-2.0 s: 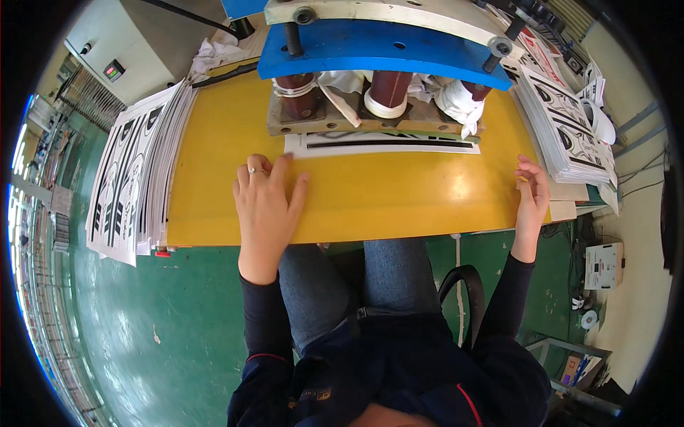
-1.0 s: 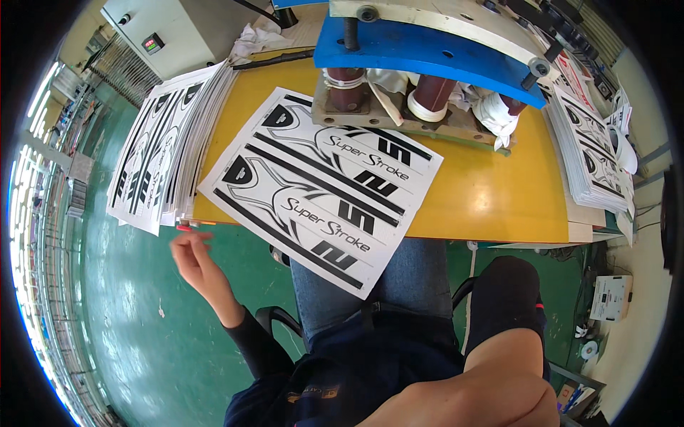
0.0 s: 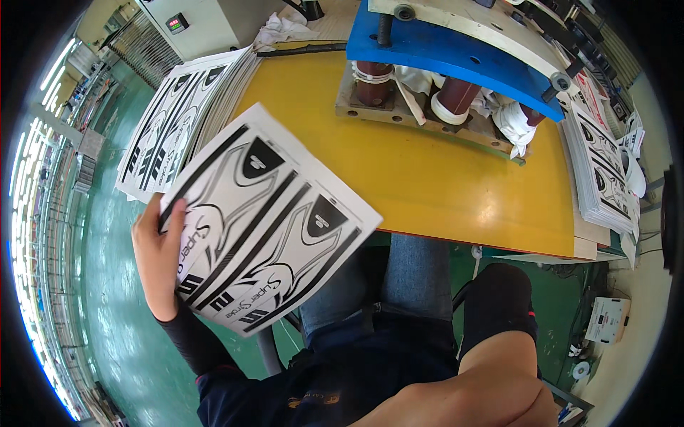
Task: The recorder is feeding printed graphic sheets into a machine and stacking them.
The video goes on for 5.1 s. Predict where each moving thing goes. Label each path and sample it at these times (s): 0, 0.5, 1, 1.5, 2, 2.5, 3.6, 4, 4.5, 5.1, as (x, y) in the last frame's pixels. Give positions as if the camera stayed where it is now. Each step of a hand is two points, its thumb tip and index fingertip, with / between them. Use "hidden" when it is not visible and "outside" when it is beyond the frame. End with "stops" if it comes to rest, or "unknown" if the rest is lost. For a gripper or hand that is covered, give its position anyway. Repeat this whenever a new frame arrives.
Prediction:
black-and-white Super Stroke printed sheet: (265, 222) (120, 121) (159, 126) (173, 117) stops
black-and-white Super Stroke printed sheet: (604, 165) (604, 165) (604, 165) (606, 165) (564, 187) (434, 177) (428, 149) (428, 149) (431, 151) (436, 155)
left hand: (169, 203)/(166, 208) (66, 112)/(48, 113) (173, 147)/(162, 133) (189, 208)/(196, 179) (232, 216)/(241, 195) (302, 193)/(314, 173) (327, 173)/(342, 148) (325, 172)/(341, 145) (328, 169)/(345, 143) (320, 167)/(334, 142)

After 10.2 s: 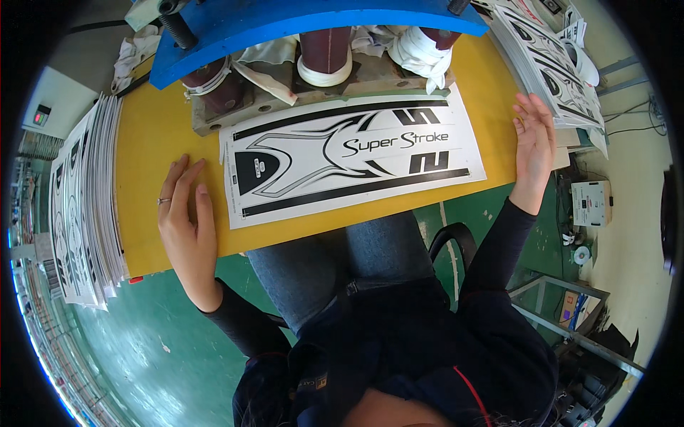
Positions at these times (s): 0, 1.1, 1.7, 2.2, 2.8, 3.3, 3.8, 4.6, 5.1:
black-and-white Super Stroke printed sheet: (340, 102) (340, 102) (330, 102) (327, 106) (328, 106) (332, 105) (337, 105) stops
left hand: (196, 187)/(198, 163) (200, 213)/(206, 192) (235, 186)/(229, 150) (244, 187)/(228, 142) (245, 187)/(228, 140) (243, 186)/(227, 139) (244, 186)/(229, 139) (230, 190)/(219, 142) (231, 190)/(219, 142)
right hand: (533, 116)/(529, 94) (515, 124)/(500, 115) (468, 126)/(459, 99) (473, 123)/(464, 94) (475, 123)/(465, 94) unknown

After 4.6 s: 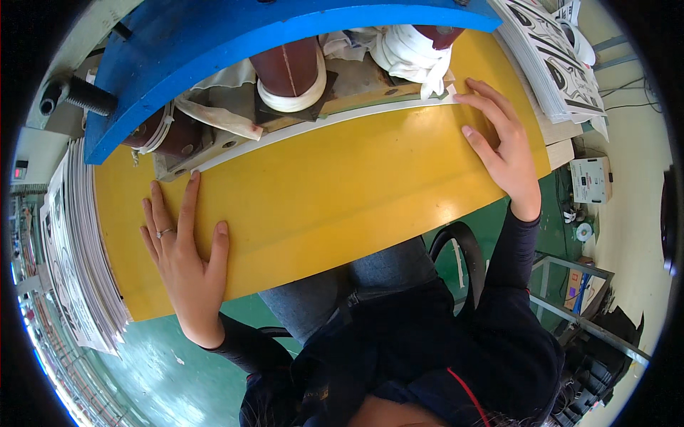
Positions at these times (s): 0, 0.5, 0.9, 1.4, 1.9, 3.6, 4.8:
black-and-white Super Stroke printed sheet: (321, 122) (320, 122) (319, 124) (315, 114) (315, 114) (315, 114) (323, 105)
left hand: (215, 227)/(194, 178) (215, 226)/(194, 177) (214, 226)/(194, 177) (213, 223)/(192, 178) (228, 214)/(203, 176) (191, 227)/(174, 214) (251, 301)/(259, 297)
right hand: (467, 128)/(461, 99) (467, 127)/(460, 98) (467, 127)/(460, 99) (462, 122)/(468, 75) (471, 120)/(470, 81) unknown

